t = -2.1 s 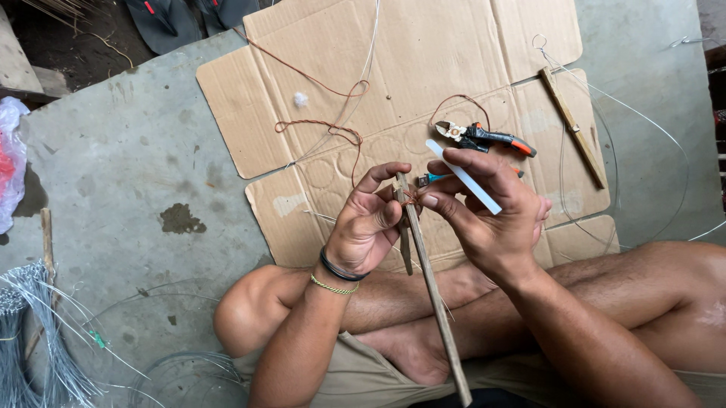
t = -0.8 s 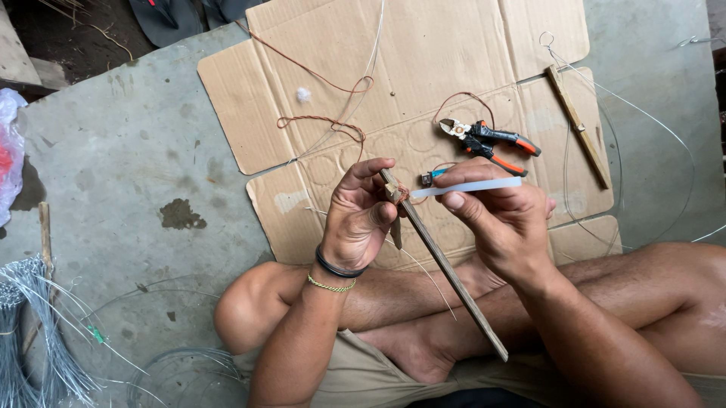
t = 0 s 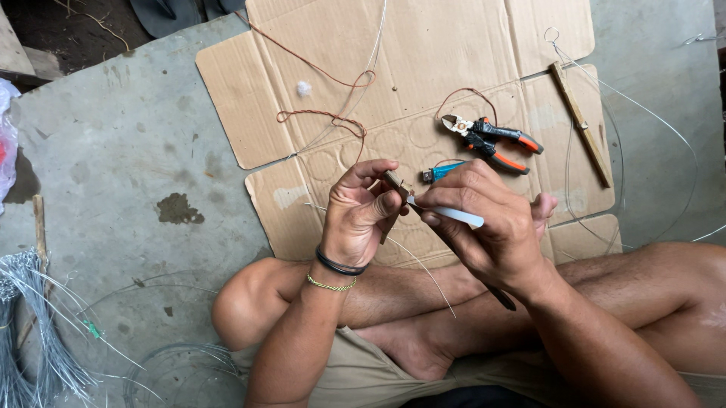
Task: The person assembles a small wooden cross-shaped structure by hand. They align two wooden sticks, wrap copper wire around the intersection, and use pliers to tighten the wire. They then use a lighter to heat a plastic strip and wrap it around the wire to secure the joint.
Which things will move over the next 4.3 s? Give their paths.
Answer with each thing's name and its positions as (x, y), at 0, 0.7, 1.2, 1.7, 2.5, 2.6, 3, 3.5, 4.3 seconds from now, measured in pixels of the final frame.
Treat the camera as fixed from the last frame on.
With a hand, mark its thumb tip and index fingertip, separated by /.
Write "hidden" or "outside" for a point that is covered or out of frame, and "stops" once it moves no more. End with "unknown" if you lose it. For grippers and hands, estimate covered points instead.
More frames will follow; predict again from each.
wooden cross bound with copper wire: (431, 224) (417, 250) (430, 245) (405, 253) (427, 255) (431, 249) (436, 232) (389, 243) (369, 232)
translucent white plastic glue stick: (447, 211) (474, 201) (453, 218) (476, 207) (447, 212) (442, 209) (445, 199) (484, 174) (452, 203)
left hand: (392, 198)/(392, 166) (387, 190)/(404, 157) (396, 198)/(402, 166) (392, 189)/(416, 165) (402, 198)/(412, 176) (404, 198)/(410, 175) (395, 187)/(398, 162) (377, 177)/(409, 159) (372, 177)/(413, 164)
right hand: (424, 216)/(425, 198) (452, 207)/(446, 189) (433, 220)/(428, 204) (454, 216)/(446, 206) (431, 219)/(428, 206) (427, 220)/(427, 208) (437, 215)/(430, 211) (466, 185)/(463, 170) (431, 205)/(428, 188)

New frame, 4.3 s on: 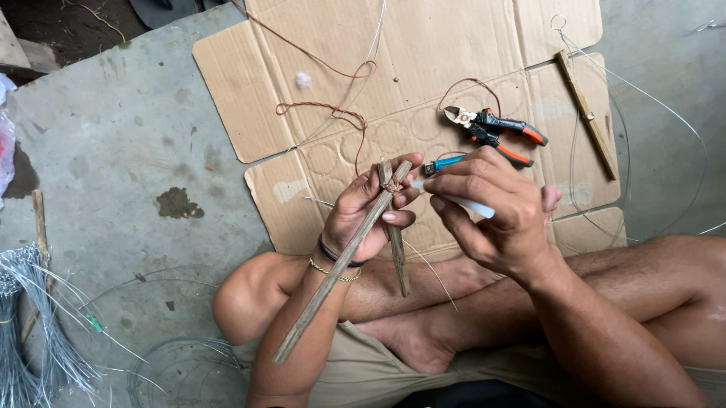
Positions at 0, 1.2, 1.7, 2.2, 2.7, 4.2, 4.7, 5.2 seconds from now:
wooden cross bound with copper wire: (369, 227) (355, 203) (396, 234) (416, 234) (408, 239) (386, 152) (380, 149) (385, 153)
translucent white plastic glue stick: (455, 198) (428, 193) (490, 133) (464, 148) (462, 143) (549, 58) (531, 91) (531, 91)
left hand: (373, 170)/(414, 157) (367, 163)/(412, 157) (386, 173)/(407, 151) (401, 176)/(411, 154) (397, 176)/(422, 158) (366, 157)/(346, 112) (363, 153)/(342, 110) (365, 157)/(351, 113)
right hand: (433, 200)/(430, 183) (438, 203)/(428, 192) (465, 158)/(472, 120) (421, 198)/(442, 132) (421, 197)/(440, 128) (513, 105)/(536, 57) (505, 104)/(509, 75) (426, 153)/(429, 124)

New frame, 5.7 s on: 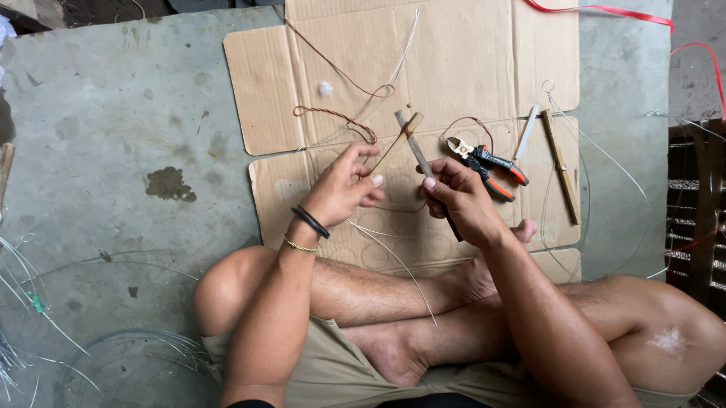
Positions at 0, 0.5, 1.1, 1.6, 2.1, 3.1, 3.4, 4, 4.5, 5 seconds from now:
wooden cross bound with copper wire: (408, 150) (408, 151) (389, 156) (390, 147) (350, 87) (406, 138) stops
brown bamboo stick with a knot: (560, 167) (560, 167) (560, 167) (560, 167) (560, 167) (560, 167) (560, 167) (573, 156) (435, 176) (368, 192)
left hand: (378, 178)/(377, 154) (373, 179)/(376, 163) (328, 159)/(328, 129) (329, 180)/(328, 165) (341, 163)/(349, 153) (345, 159)/(348, 144) (347, 163)/(346, 136) (309, 154)/(303, 139) (328, 177)/(329, 176) (361, 190)/(345, 183)
right hand: (427, 180)/(422, 177) (429, 181)/(424, 178) (417, 199)/(419, 177) (407, 213)/(414, 182) (483, 153)/(467, 144) (530, 126)/(516, 147) (528, 132)/(527, 138) (575, 183)/(588, 175) (456, 206)/(462, 195) (395, 217)/(403, 200)

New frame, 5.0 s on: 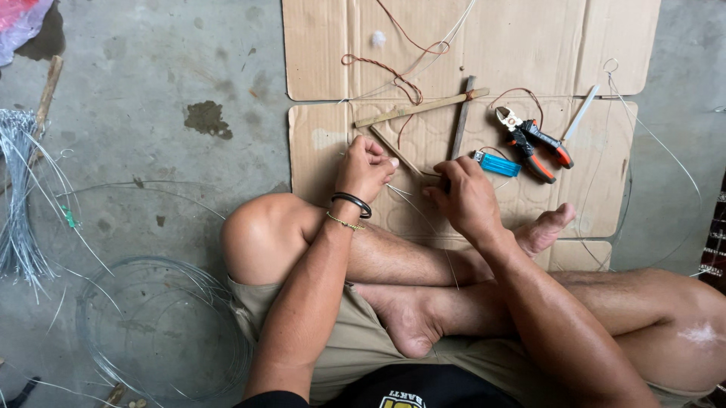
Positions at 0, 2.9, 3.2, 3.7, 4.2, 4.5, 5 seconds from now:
flat bamboo stick with a dark tip: hidden outside (107, 106) (303, 154) (420, 170) (401, 160) (392, 164)
flat bamboo stick: hidden hidden (139, 106) (295, 159) (281, 150) stops
thin pale bamboo stick: hidden hidden (128, 116) (319, 175) stops
left hand: (395, 160)/(380, 151) outside (75, 153)/(71, 140) (285, 153)/(297, 142) (423, 180)/(434, 180) (398, 174)/(382, 159) (407, 165)/(391, 150)
right hand: (429, 190)/(440, 173) (356, 167)/(367, 162) (373, 193)/(377, 186) (441, 227)/(441, 216) (445, 217)/(443, 210) (436, 198)/(434, 189) (432, 202)/(430, 186)

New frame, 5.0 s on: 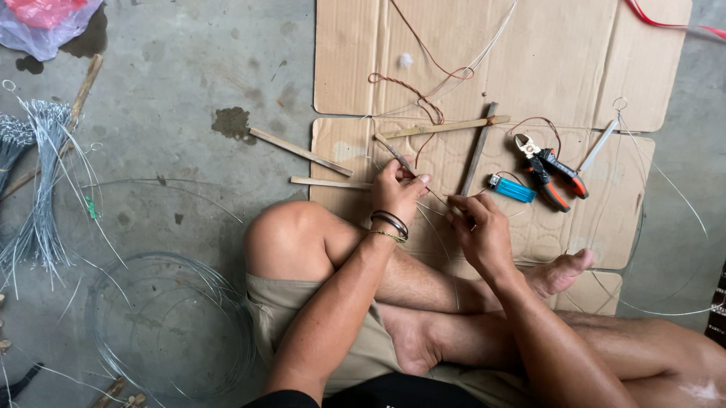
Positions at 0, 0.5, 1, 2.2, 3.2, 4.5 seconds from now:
wooden cross bound with copper wire: (465, 134) (465, 134) (462, 136) (456, 134) (461, 146) (456, 146)
flat bamboo stick with a dark tip: (413, 173) (414, 172) (433, 184) (497, 190) (503, 201) (515, 188)
left hand: (427, 175)/(413, 159) (417, 171)/(394, 157) (420, 173)/(406, 116) (440, 199)/(444, 193) (453, 211)/(463, 186) (453, 231)/(454, 190)
right hand: (451, 215)/(450, 199) (449, 212)/(457, 198) (472, 207)/(474, 203) (566, 168)/(565, 166) (575, 163)/(572, 160) (559, 167)/(574, 152)

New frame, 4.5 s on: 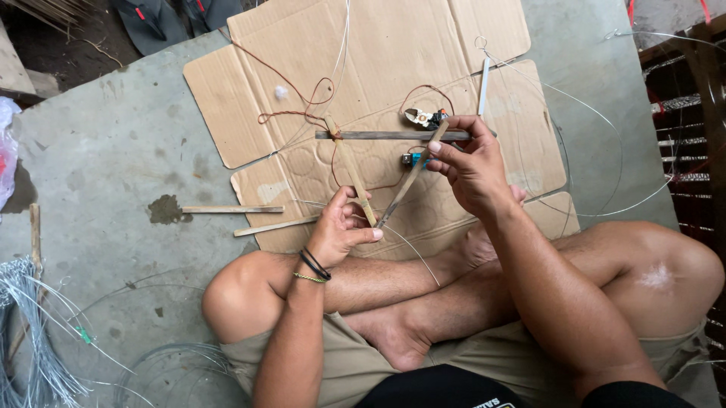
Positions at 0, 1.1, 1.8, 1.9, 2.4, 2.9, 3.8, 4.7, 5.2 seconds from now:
left hand: (379, 235)/(368, 197) (371, 214)/(369, 201) (375, 225)/(367, 199) (374, 221)/(367, 199) (379, 236)/(368, 195) (383, 237)/(367, 193) (385, 233)/(366, 190) (376, 216)/(370, 191) (384, 236)/(367, 188)

